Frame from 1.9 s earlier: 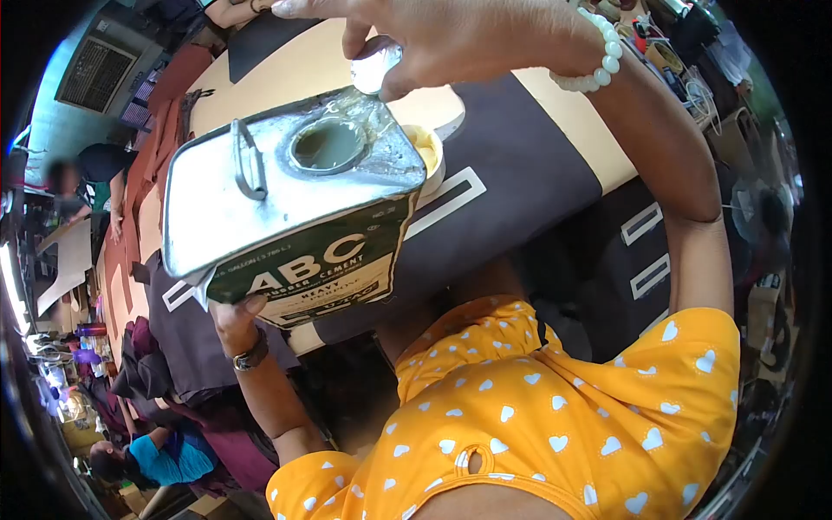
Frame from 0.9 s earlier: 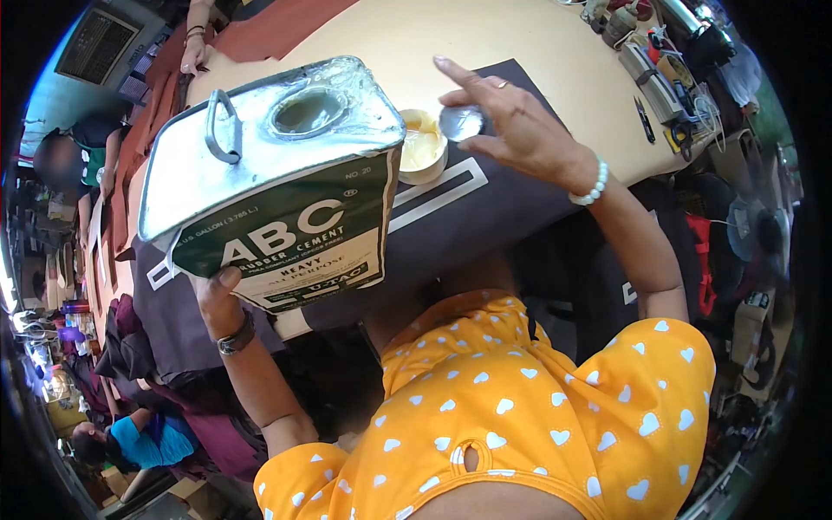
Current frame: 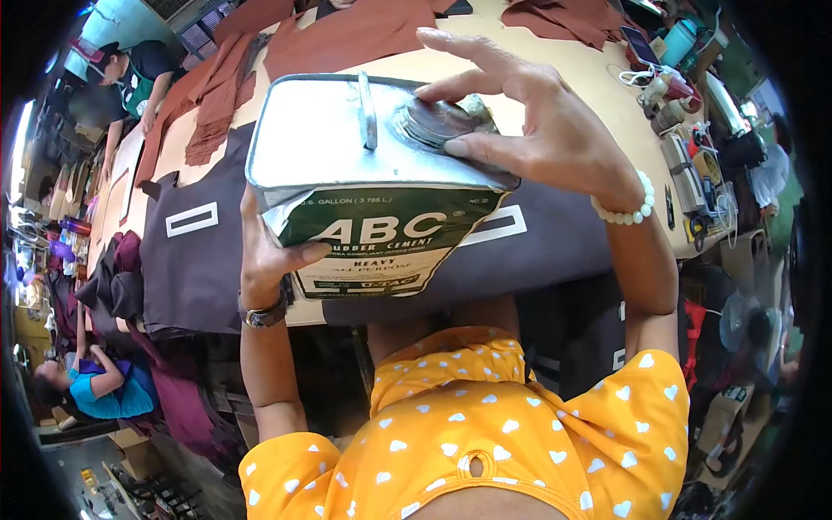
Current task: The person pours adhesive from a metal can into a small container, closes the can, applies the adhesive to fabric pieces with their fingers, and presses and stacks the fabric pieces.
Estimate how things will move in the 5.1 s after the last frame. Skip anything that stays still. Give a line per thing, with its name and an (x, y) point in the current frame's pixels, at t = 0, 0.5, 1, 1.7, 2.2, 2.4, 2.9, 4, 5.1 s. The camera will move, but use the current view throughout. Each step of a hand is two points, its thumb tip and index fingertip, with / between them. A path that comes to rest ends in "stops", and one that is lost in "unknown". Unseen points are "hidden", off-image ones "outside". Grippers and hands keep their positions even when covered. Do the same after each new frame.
green ABC rubber cement can: (377, 188) (380, 188) (385, 191) (376, 200) (437, 205) (423, 209) (285, 47) (220, 89) (226, 74)
round metal can cap: (439, 118) (377, 124) (379, 118) hidden hidden hidden hidden hidden hidden
white cup of adhesive: (481, 182) (481, 182) (481, 182) (481, 182) (481, 182) (481, 182) (481, 182) (481, 182) (499, 102)
left hand: (325, 244)/(297, 164) (312, 244)/(284, 162) (310, 258)/(257, 161) (315, 275)/(233, 194) (374, 329)/(233, 238) (266, 270)/(219, 203) (287, 161)/(265, 147) (290, 166)/(263, 148) (432, 255)/(407, 204)
right hand: (460, 130)/(428, 35) (435, 162)/(377, 40) (397, 159)/(422, 3) (276, 147)/(328, 117) (271, 163)/(283, 114) (221, 140)/(240, 106) outside (164, 54)/(157, 31) (487, 112)/(515, 48)

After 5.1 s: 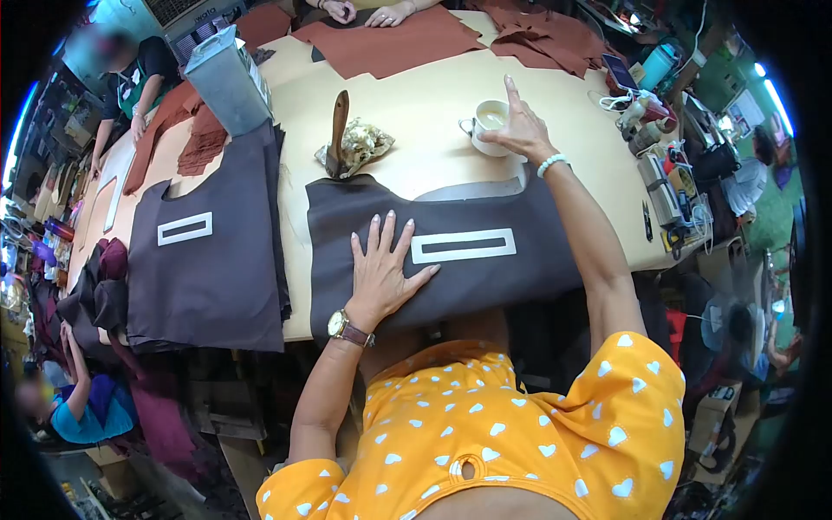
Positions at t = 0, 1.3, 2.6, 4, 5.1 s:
left hand: (431, 270)/(409, 222) (431, 265)/(404, 220) (435, 278)/(424, 240) (414, 292)/(412, 259) (413, 294)/(411, 260)
right hand: (482, 137)/(509, 79) (537, 183)/(529, 144) (498, 257)/(509, 227) (482, 246)/(444, 229) (528, 238)/(495, 220)

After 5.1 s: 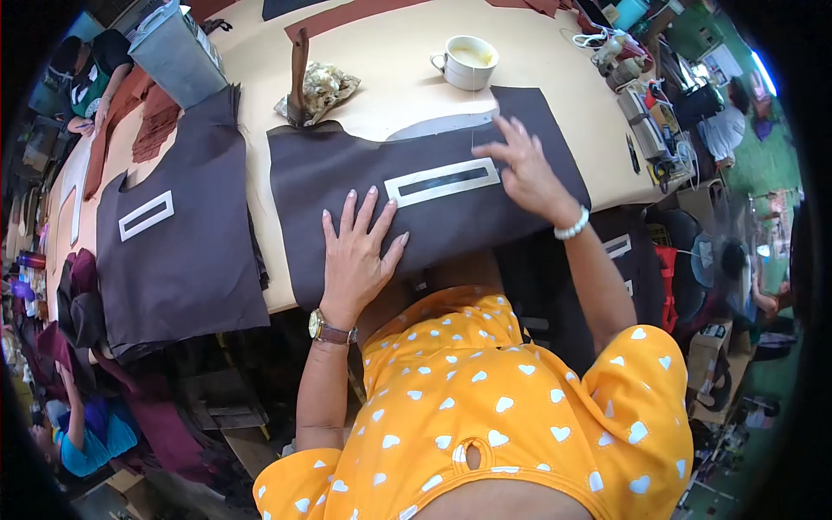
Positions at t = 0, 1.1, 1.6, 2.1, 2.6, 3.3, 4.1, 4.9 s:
dark fabric panel with white rectangle: (429, 191) (429, 191) (429, 191) (429, 191) (429, 191) (429, 191) (429, 194) (475, 175)
left hand: (400, 239)/(393, 202) (376, 234)/(351, 188) (362, 238)/(337, 188) (356, 240)/(331, 189) (361, 236)/(337, 186) (364, 237)/(343, 189) (309, 201)/(272, 193) (273, 173)/(262, 132)
right hand: (518, 169)/(480, 151) (500, 195)/(484, 158) (458, 204)/(441, 168) (411, 212)/(388, 178) (456, 205)/(433, 175) (420, 224)/(396, 192) (552, 142)/(574, 126) (595, 124)/(622, 108)

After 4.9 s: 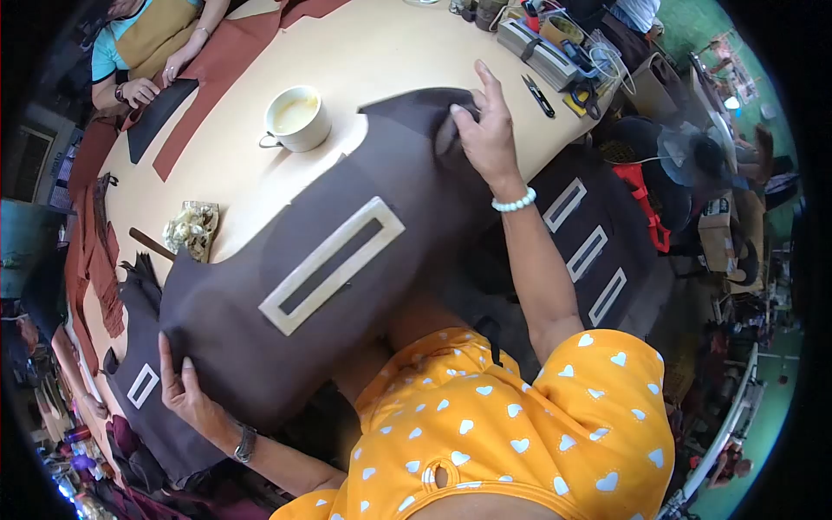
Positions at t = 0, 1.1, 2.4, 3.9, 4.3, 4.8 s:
dark fabric panel with white rectangle: (331, 270) (569, 258) (547, 268) stops
dark fabric panel with white rectangle: (156, 403) (156, 403) (156, 403) (206, 408) (223, 390) (304, 323)
left hand: (186, 361)/(161, 334) (496, 286)/(491, 246) (269, 369)/(242, 355) (276, 344)/(265, 342) (329, 335)/(318, 331) (234, 365)/(203, 369)
right hand: (456, 107)/(483, 65) (621, 169)/(630, 147) (390, 194)/(413, 141) (232, 321)/(211, 264) (279, 282)/(252, 240) (404, 177)/(398, 128)

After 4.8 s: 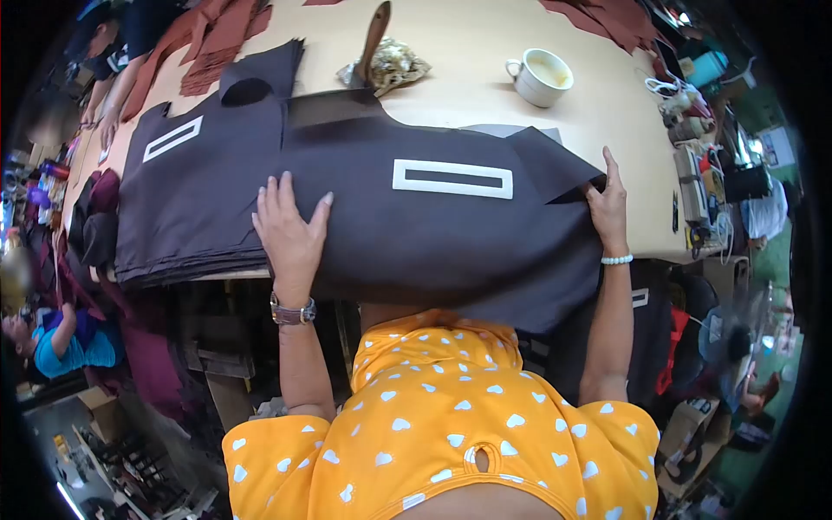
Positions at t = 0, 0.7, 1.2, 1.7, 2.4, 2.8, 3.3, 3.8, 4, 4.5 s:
dark fabric panel with white rectangle: (442, 214) (492, 198) (487, 193) stops
left hand: (323, 198)/(284, 175) (439, 214)/(432, 178) unknown
right hand: (585, 182)/(606, 149) (594, 101)/(614, 79) (529, 75)/(552, 61) (577, 122)/(557, 106) (561, 191)/(555, 156) (559, 190)/(555, 158) (550, 193)/(539, 156) (495, 195)/(484, 155) (473, 195)/(463, 154) (508, 200)/(467, 170)

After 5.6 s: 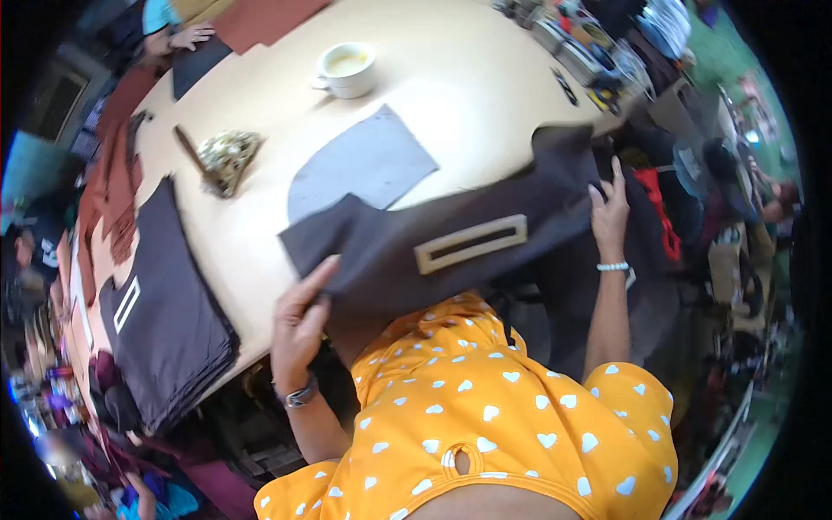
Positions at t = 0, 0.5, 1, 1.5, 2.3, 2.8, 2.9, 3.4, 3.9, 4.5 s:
dark fabric panel with white rectangle: (462, 253) (609, 323) (594, 274) stops
dark fabric panel with white rectangle: (162, 312) (162, 312) (162, 312) (162, 312) (162, 312) (151, 326) (152, 325) (151, 326) (156, 326) (257, 276)
left hand: (321, 303)/(322, 255) (551, 331)/(575, 301) (526, 297)/(534, 256) (531, 293)/(522, 247) (196, 289)/(179, 278) (192, 274)/(184, 273) (192, 276)/(186, 274) (168, 279)/(172, 280) (195, 277)/(201, 282) (401, 249)/(388, 238)
right hand: (594, 187)/(616, 157) (698, 290)/(708, 277) (657, 198)/(667, 185) (643, 186)/(657, 175) (438, 124)/(451, 100) (442, 121)/(453, 98) (441, 122)/(451, 99) (445, 123)/(454, 103) (369, 166)/(370, 131) (370, 159)/(361, 113)

